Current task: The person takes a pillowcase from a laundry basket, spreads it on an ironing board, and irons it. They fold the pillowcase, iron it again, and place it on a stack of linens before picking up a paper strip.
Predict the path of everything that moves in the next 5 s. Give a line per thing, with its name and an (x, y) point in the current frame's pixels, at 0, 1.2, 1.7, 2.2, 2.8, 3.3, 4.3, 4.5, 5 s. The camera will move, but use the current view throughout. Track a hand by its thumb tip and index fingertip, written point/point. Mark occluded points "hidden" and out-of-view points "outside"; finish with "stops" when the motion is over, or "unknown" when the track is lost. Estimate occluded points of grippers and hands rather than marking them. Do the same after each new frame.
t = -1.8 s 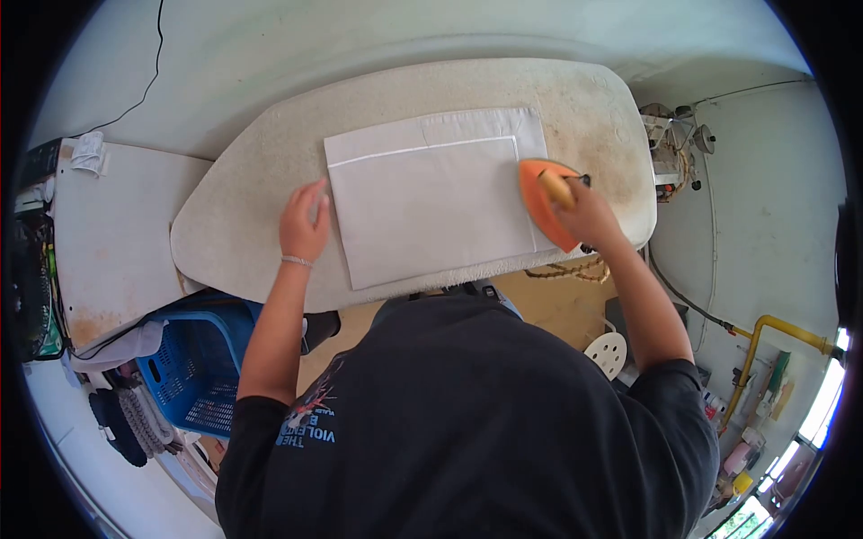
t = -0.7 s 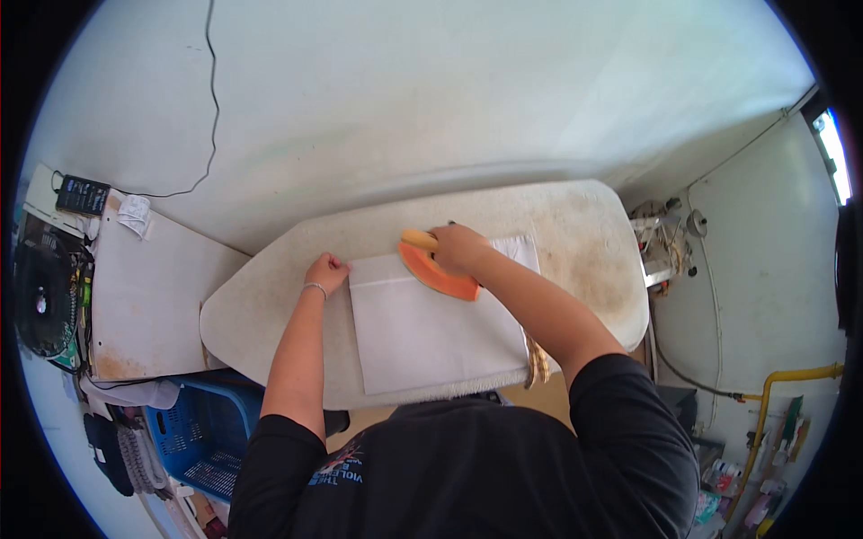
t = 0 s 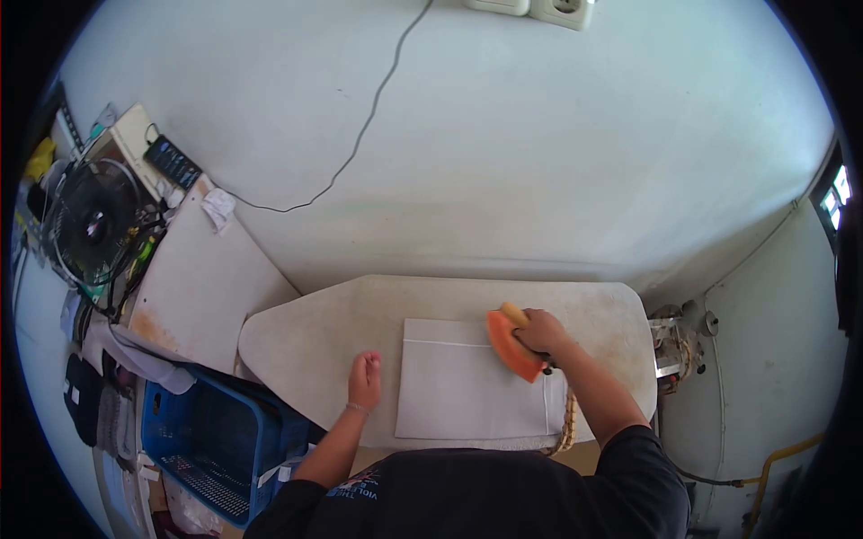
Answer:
orange iron with wooden handle: (515, 342) (587, 391) (663, 378) (669, 346) hidden hidden hidden hidden hidden
beige pillowcase with white trim: (479, 380) (479, 380) (479, 380) (484, 382) (484, 403) outside outside hidden hidden
left hand: (376, 359)/(378, 356) (401, 421)/(397, 402) (404, 419)/(391, 411) (399, 411)/(386, 411) (416, 456)/(413, 446) outside unknown
right hand: (517, 328)/(519, 315) (603, 376)/(609, 368) (677, 365)/(682, 368) (682, 328)/(687, 324) (534, 443)/(526, 449) (378, 517)/(375, 515) (141, 502)/(141, 501) (104, 482)/(103, 479) unknown

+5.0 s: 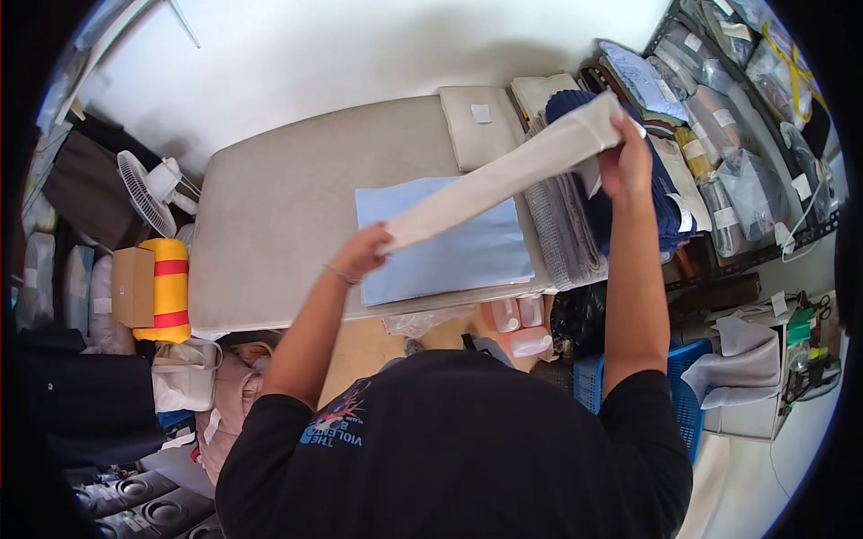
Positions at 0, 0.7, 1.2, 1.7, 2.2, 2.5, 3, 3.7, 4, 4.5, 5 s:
beige pillowcase with white trim: (499, 178) (433, 231) (433, 237) (432, 226) (437, 171) (441, 236) (442, 236) (440, 241) (441, 242) (440, 239) (440, 231)
left hand: (394, 234)/(402, 226) (345, 244)/(360, 252) (347, 251)/(346, 255) (336, 226)/(344, 231) (324, 195)/(335, 181) (359, 280)/(357, 270) (358, 265)/(354, 268) (355, 242)/(354, 249) (360, 222)/(354, 235) (362, 214)/(360, 222) (366, 199)/(356, 186)
right hand: (614, 111)/(603, 96) (413, 269)/(413, 259) (498, 271)/(499, 276) (518, 244)/(509, 242) (550, 164)/(543, 147) (527, 245)/(524, 236) (525, 239)/(530, 238) (513, 213)/(520, 217) (508, 187)/(515, 192) (508, 183)/(513, 184) (501, 179)/(506, 169)

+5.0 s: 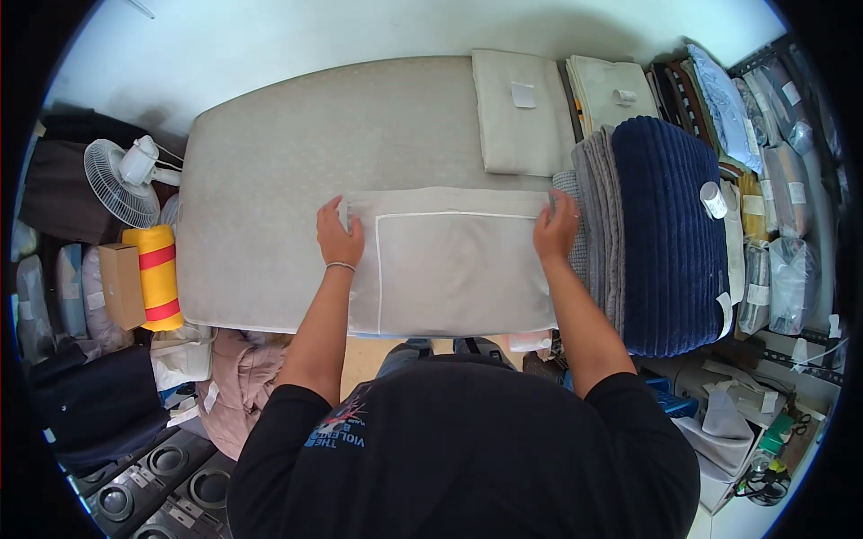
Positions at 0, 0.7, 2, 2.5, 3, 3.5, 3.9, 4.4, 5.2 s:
beige pillowcase with white trim: (449, 261) (448, 264) (455, 264) (451, 260) (454, 261) (466, 260) (473, 265) stops
stack of folded linens with light blue top piece: hidden hidden hidden (451, 267) (454, 269) (466, 269) (469, 276) stops
left hand: (360, 212)/(349, 195) (415, 317)/(393, 280) (359, 240)/(335, 227) (348, 260)/(358, 264) (356, 259)/(355, 260) (369, 257)/(368, 258) (417, 271)/(399, 245) (485, 338)/(512, 317) (499, 414)/(525, 404)
right hand: (536, 204)/(545, 192) (450, 326)/(439, 283) (532, 307)/(557, 286) (528, 312)/(525, 306) (528, 309)/(527, 300) (539, 304)/(541, 296) (546, 324)/(542, 323) (481, 460)/(487, 460) (593, 510)/(586, 506)

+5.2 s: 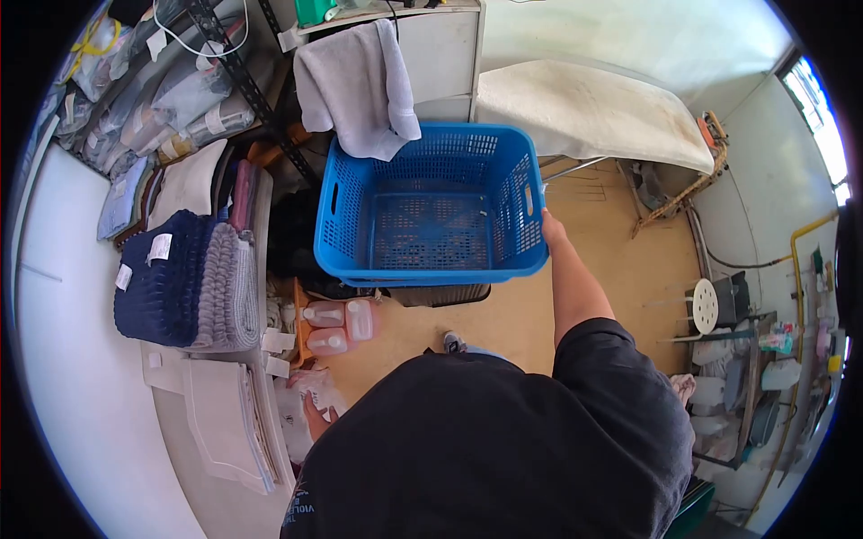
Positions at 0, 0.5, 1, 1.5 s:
white paper strip: hidden (571, 174) (560, 179) (291, 325)
left hand: (328, 404)/(303, 387) (337, 407)/(312, 397) (343, 400)/(319, 385) (284, 395)/(309, 374)
right hand: (540, 206)/(544, 214) (540, 180)/(540, 183) (527, 190)/(529, 192) (324, 402)/(325, 393)

